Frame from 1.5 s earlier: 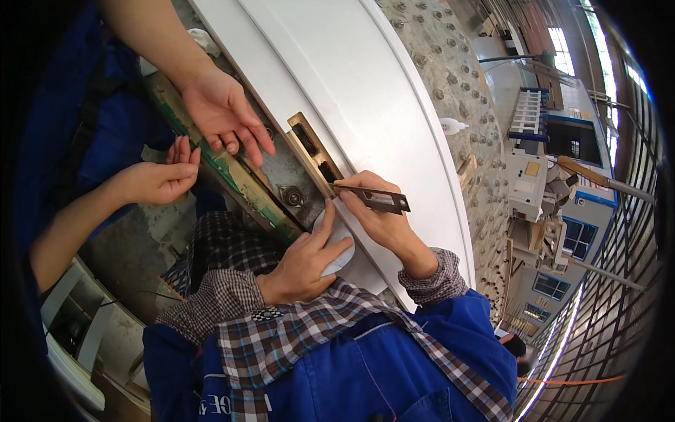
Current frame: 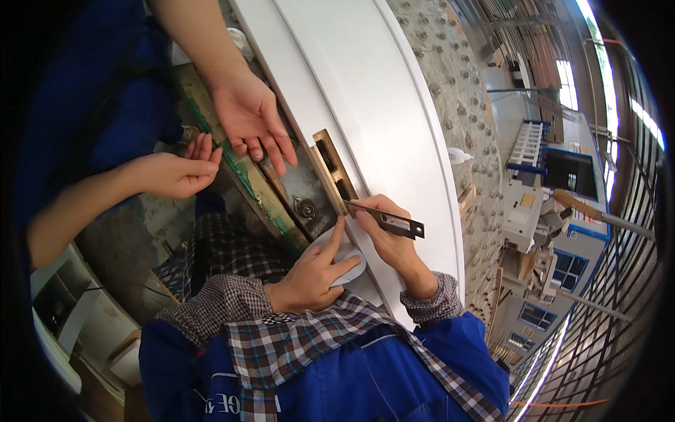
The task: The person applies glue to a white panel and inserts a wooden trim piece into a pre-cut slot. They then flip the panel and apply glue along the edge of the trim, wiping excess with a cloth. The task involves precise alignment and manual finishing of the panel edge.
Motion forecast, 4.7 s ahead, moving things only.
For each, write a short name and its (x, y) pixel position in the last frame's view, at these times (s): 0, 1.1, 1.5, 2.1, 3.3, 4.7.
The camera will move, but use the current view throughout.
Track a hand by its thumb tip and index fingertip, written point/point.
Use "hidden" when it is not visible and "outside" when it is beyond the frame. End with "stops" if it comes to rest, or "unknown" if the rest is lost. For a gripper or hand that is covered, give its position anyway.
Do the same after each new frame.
slotted metal strike plate: (392, 222) (343, 224) (329, 204) (281, 175) (275, 170) (275, 170)
folded pale blue sandpaper disc: (344, 264) (319, 260) (299, 261) (258, 222) (314, 198) (302, 180)
left hand: (339, 284)/(357, 259) (309, 278)/(324, 248) (293, 279)/(306, 244) (248, 240)/(263, 203) (287, 216)/(305, 196) (283, 199)/(288, 183)
right hand: (357, 212)/(353, 205) (330, 195)/(328, 188) (326, 189)/(326, 174) (309, 184)/(306, 172) (305, 199)/(311, 178) (305, 167)/(313, 157)

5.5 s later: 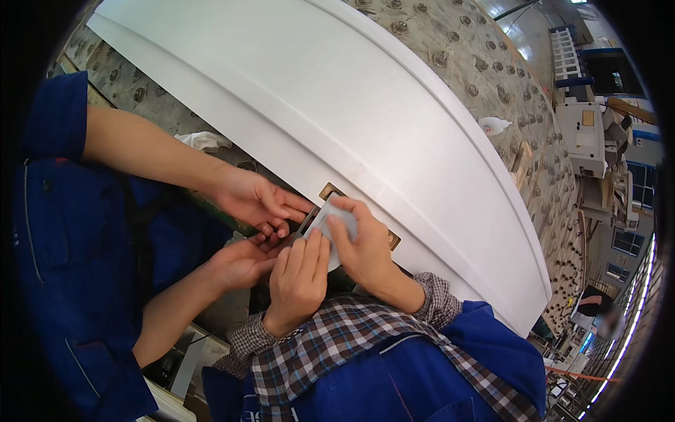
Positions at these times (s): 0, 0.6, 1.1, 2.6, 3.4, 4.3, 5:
folded pale blue sandpaper disc: (333, 232) (338, 250) (350, 242) (359, 265) (340, 243) (327, 249) (324, 252)
left hand: (319, 257)/(318, 240) (319, 269)/(323, 256) (313, 245)/(321, 230) (343, 245)/(343, 260) (320, 266)/(333, 231) (306, 262)/(317, 234) (304, 265)/(315, 236)
right hand: (329, 218)/(335, 201) (376, 243)/(369, 207) (371, 258)/(351, 234) (359, 247)/(355, 226) (340, 221)/(348, 204) (329, 219)/(337, 215) (327, 217)/(335, 215)

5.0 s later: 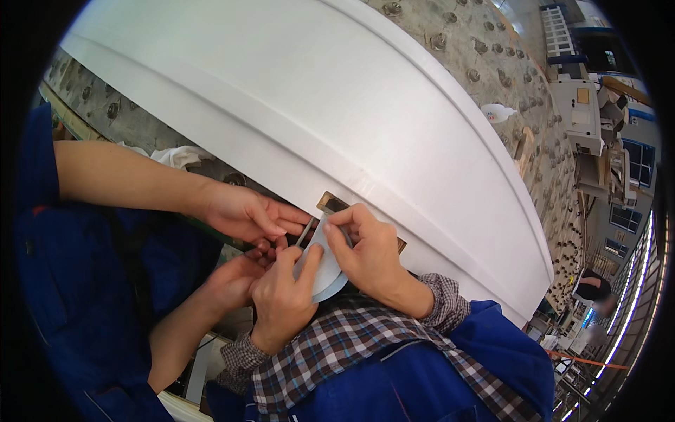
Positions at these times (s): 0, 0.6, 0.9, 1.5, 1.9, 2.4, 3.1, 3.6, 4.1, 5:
folded pale blue sandpaper disc: (327, 260) (330, 254) (331, 251) (328, 254) (330, 258) (328, 259) (323, 272) (316, 282) (325, 284) (350, 254)
small white glue bottle: (496, 113) (496, 113) (496, 113) (496, 113) (496, 113) (496, 113) (487, 106) (484, 145) (414, 271) (460, 193)
left hand: (307, 273)/(317, 244) (309, 268)/(321, 241) (308, 268)/(321, 237) (305, 272)/(320, 242) (311, 275)/(324, 243) (307, 274)/(321, 245) (313, 284)/(319, 264) (313, 291)/(307, 274) (323, 294)/(317, 276) (353, 265)/(346, 259)
right hand: (327, 223)/(336, 220) (331, 218)/(339, 216) (334, 214)/(341, 212) (332, 218)/(338, 218) (332, 219)/(338, 218) (330, 218)/(336, 218) (493, 112)/(508, 104) (478, 155)/(478, 142) (412, 279)/(407, 260) (450, 200)/(466, 185)

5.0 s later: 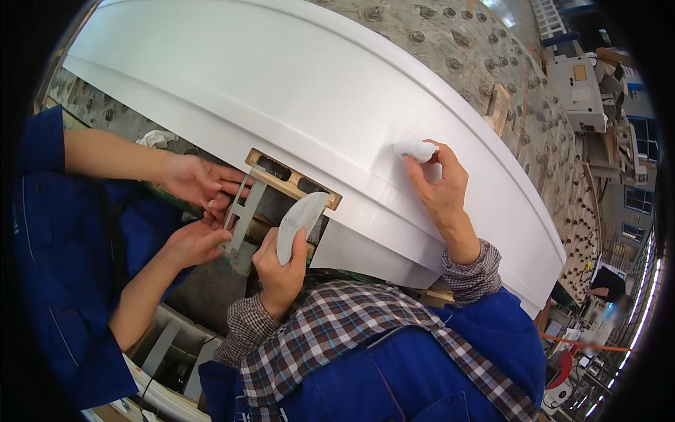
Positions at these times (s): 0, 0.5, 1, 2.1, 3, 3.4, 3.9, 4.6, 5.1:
folded pale blue sandpaper disc: (299, 223) (296, 218) (305, 219) (306, 227) (317, 213) (305, 225) (305, 228) (309, 221) (310, 228)
right hand: (406, 161)/(419, 141) (323, 201)/(312, 183) (326, 202)/(326, 192) (322, 210)/(321, 200) (329, 197)/(329, 187) (321, 209)/(323, 200) (317, 211)/(317, 201) (330, 201)/(331, 193) (332, 208)/(330, 201)

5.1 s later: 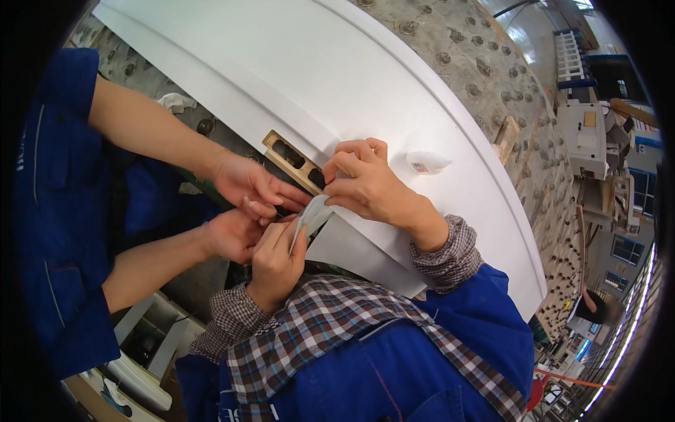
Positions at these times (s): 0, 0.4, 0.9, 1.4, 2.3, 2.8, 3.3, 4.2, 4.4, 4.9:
folded pale blue sandpaper disc: (312, 218) (327, 208) (317, 210) (319, 211) (321, 214) (320, 211) (318, 229) (311, 216) (318, 210) (263, 226)
left hand: (306, 227)/(306, 214) (312, 227)/(310, 211) (304, 225)/(304, 207) (306, 223)/(304, 208) (308, 226)/(307, 210) (306, 226)/(305, 211) (302, 242)/(311, 215) (301, 230)/(302, 211) (305, 223)/(306, 210) (263, 232)/(260, 225)
right hand: (337, 202)/(337, 196) (341, 197)/(343, 188) (336, 198)/(340, 190) (337, 196)/(340, 189) (338, 198)/(343, 192) (337, 201)/(340, 192) (343, 203)/(344, 200) (337, 203)/(336, 194) (340, 196)/(338, 186) (337, 246)/(330, 208)

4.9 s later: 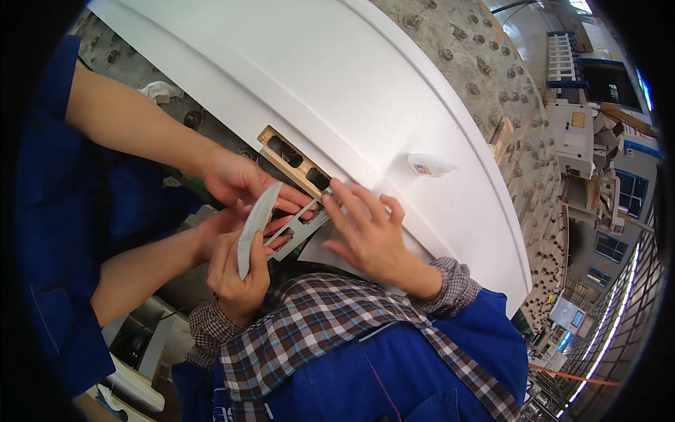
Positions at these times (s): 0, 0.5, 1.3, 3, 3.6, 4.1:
folded pale blue sandpaper disc: (256, 227) (264, 227) (267, 239) (258, 243) stops
small white glue bottle: (429, 166) (429, 166) (434, 163) (297, 167) stops
left hand: (257, 234)/(253, 227) (262, 235)/(258, 227) (266, 247)/(262, 237) (256, 250)/(252, 244) stops
right hand: (331, 245)/(326, 207) (329, 265)/(318, 235) (418, 174)/(431, 160) (307, 180)/(318, 172) stops

